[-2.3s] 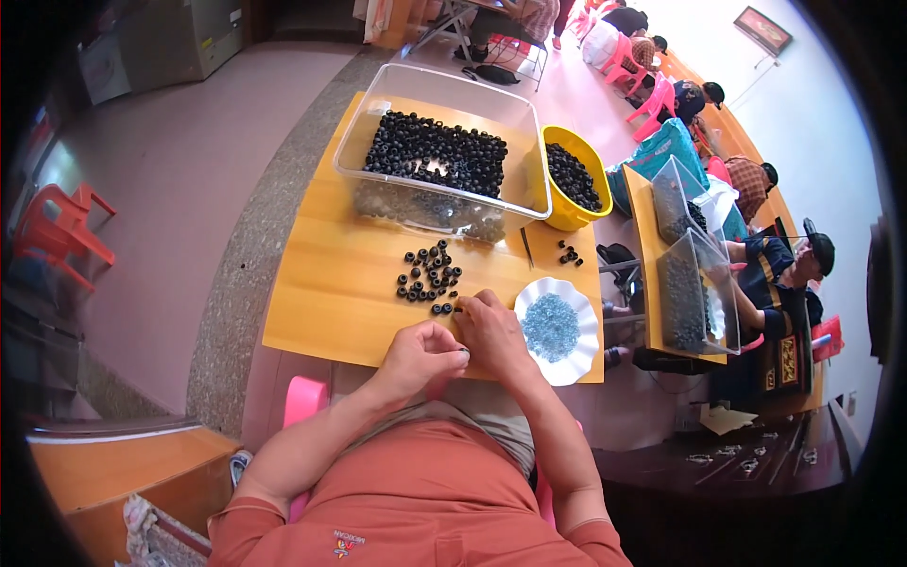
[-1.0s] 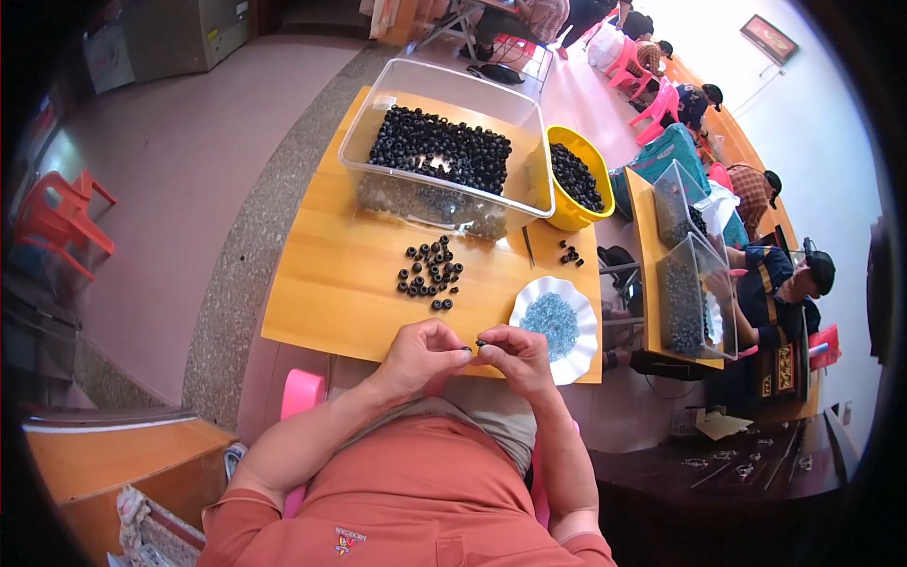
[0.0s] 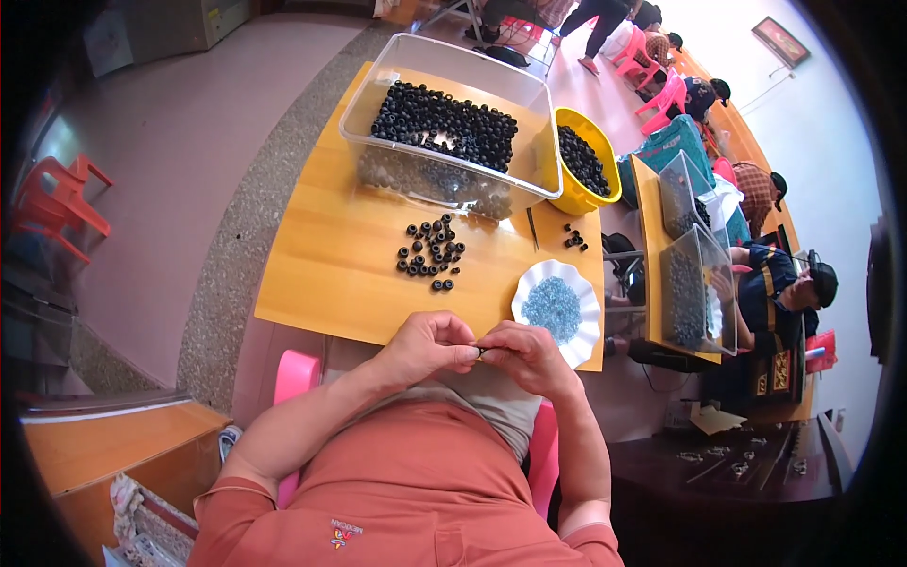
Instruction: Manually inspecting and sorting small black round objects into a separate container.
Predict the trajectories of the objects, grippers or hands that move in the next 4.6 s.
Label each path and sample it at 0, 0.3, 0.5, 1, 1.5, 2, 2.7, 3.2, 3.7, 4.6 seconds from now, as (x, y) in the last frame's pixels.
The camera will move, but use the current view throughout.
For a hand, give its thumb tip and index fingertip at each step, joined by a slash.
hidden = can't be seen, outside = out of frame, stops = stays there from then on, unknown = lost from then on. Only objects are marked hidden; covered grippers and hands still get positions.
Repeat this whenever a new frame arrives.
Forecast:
black round plastic cap: (478, 350) (477, 344) (476, 338) (467, 327) (466, 322) (598, 224) hidden hidden hidden hidden
small black ring insert: (483, 349) (481, 343) (478, 338) (469, 327) (468, 322) (598, 224) hidden hidden hidden hidden
black round plastic cap: (448, 285) (448, 285) (448, 285) (448, 285) (448, 285) (448, 285) (448, 285) (448, 285) (462, 285) (466, 326)
left hand: (475, 349)/(473, 343) (472, 344)/(467, 338) (469, 339)/(462, 332) (465, 333)/(454, 326) (463, 328)/(454, 321) (464, 336)/(460, 329) (463, 340)/(461, 336) (468, 340)/(465, 337) (461, 328)/(457, 327) (458, 325)/(457, 317)
right hand: (488, 353)/(485, 343) (483, 352)/(479, 339) (476, 350)/(476, 328) (468, 341)/(474, 318) (469, 334)/(475, 315) (586, 229)/(597, 213) (609, 182)/(615, 176) (469, 290)/(467, 277) (462, 298)/(464, 288) (461, 339)/(465, 324)

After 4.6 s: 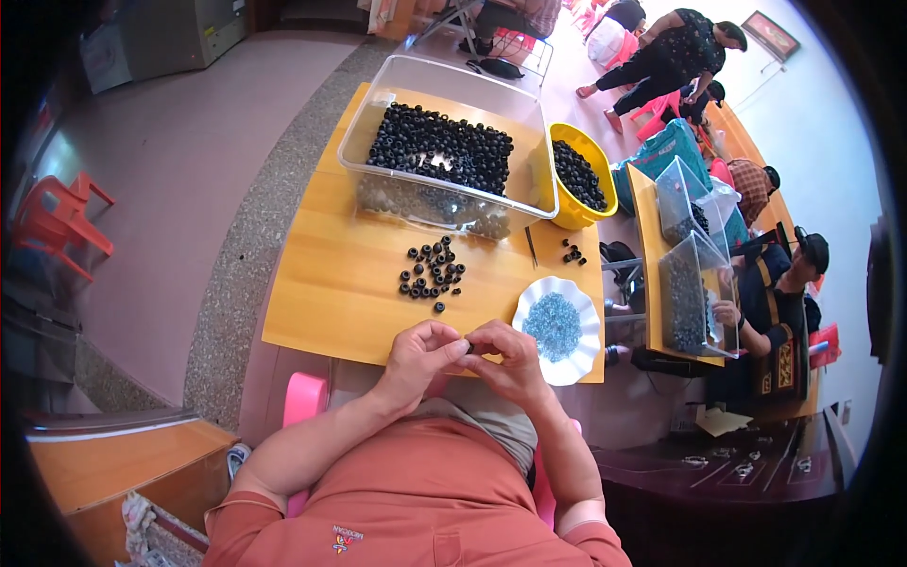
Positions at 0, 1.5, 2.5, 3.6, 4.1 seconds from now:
left hand: (460, 344)/(459, 337) (467, 360)/(462, 345) (470, 360)/(464, 347) (467, 364)/(459, 355) (467, 362)/(455, 356)
right hand: (463, 358)/(467, 343) (470, 365)/(478, 350) (484, 363)/(486, 356) (486, 368)/(483, 362) (485, 369)/(483, 363)

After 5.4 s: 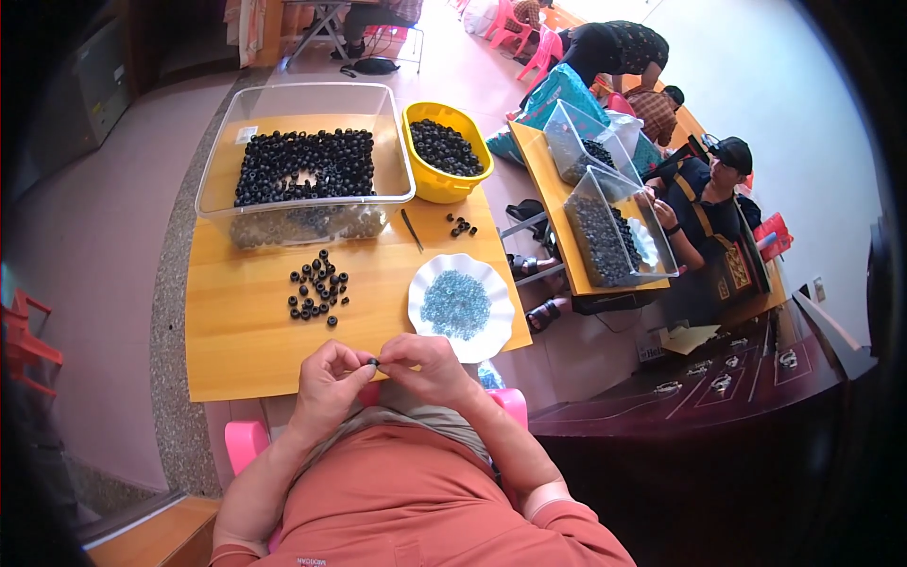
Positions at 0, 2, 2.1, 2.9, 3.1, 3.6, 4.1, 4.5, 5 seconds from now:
black round plastic cap: (373, 363) (373, 365) (373, 365) (370, 359) (359, 348) (328, 322) (339, 332) (361, 346) (370, 355)
left hand: (370, 369)/(357, 365) (367, 370)/(351, 369) (369, 370)/(353, 370) (369, 362)/(359, 365) (359, 352)/(349, 354) (326, 331)/(321, 319) (336, 339)/(336, 325) (359, 353)/(358, 341) (369, 362)/(369, 349)
right hand: (387, 366)/(387, 361) (383, 375)/(385, 369) (384, 375)/(386, 369) (378, 367)/(386, 363) (373, 355)/(380, 351) (362, 322)/(365, 317) (422, 329)/(418, 319) (477, 350)/(480, 335) (454, 365)/(467, 335)

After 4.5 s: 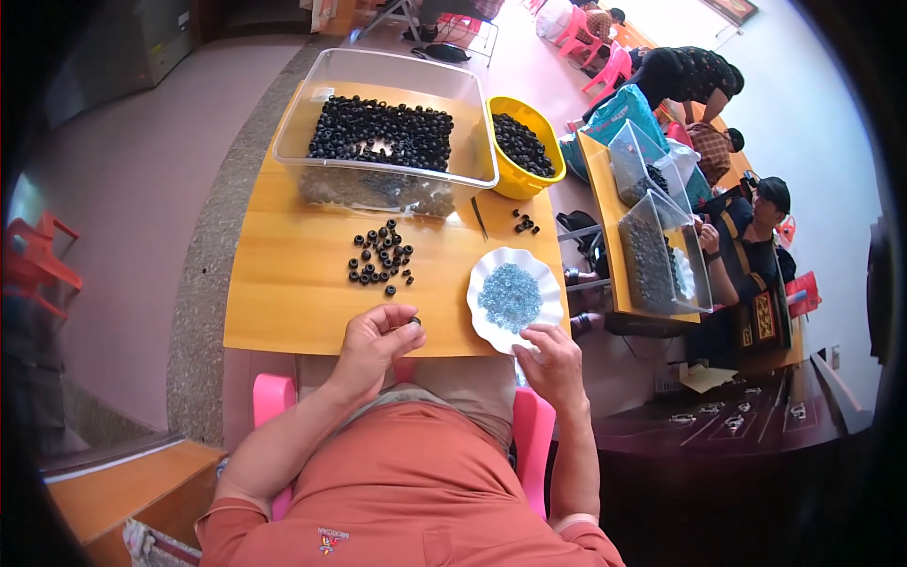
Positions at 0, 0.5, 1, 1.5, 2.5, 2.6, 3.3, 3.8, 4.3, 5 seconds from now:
black round plastic cap: (415, 320) (422, 331) stops
left hand: (412, 326)/(413, 314) (420, 337)/(422, 325) stops
right hand: (522, 345)/(529, 330) (497, 355)/(515, 329) (493, 355)/(508, 329) (492, 349)/(508, 332) (495, 349)/(513, 330) (494, 352)/(513, 331) (490, 352)/(508, 326) (491, 351)/(505, 332) (496, 350)/(503, 342) (502, 345)/(506, 339)

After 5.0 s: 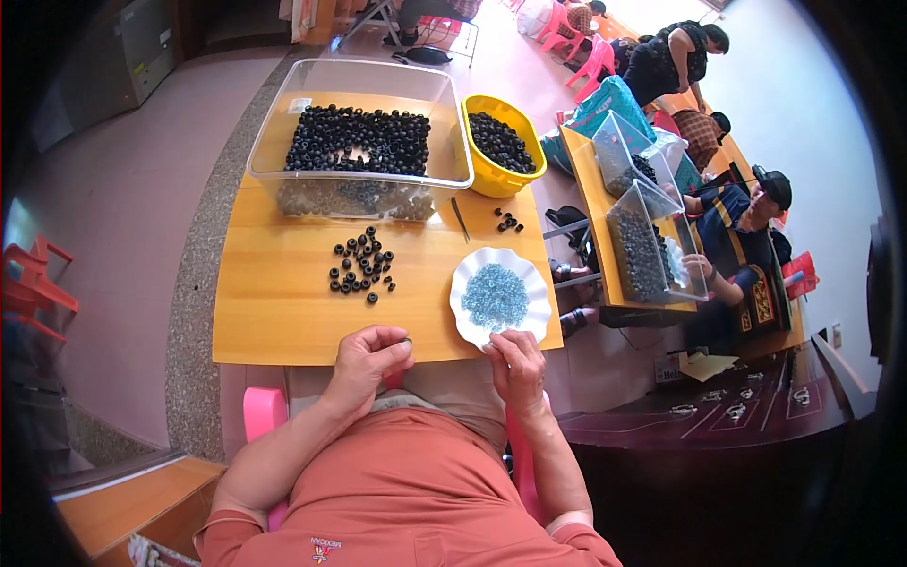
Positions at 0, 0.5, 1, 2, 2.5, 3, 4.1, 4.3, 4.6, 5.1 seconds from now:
right hand: (489, 347)/(494, 340) (492, 340)/(502, 334) (496, 334)/(504, 327) (490, 327)/(489, 319) (496, 328)/(493, 328) (494, 335)/(494, 333) (480, 355)/(486, 346) stops

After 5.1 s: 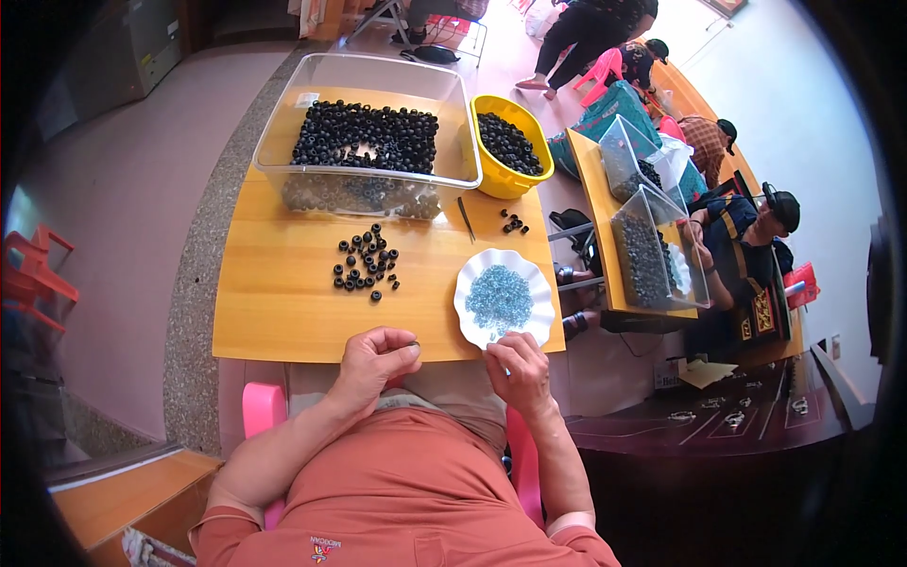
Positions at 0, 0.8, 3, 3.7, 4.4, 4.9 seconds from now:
small black ring insert: (395, 285) (395, 285) (395, 285) (410, 293) (426, 323) (426, 328)
tiny translucent blue disc: (488, 347) (459, 346) (418, 342) stops
right hand: (489, 353)/(493, 351) (476, 343)/(470, 341) (413, 295)/(417, 285) (413, 297)/(418, 290) (437, 316)/(434, 306) (434, 332)/(431, 322)

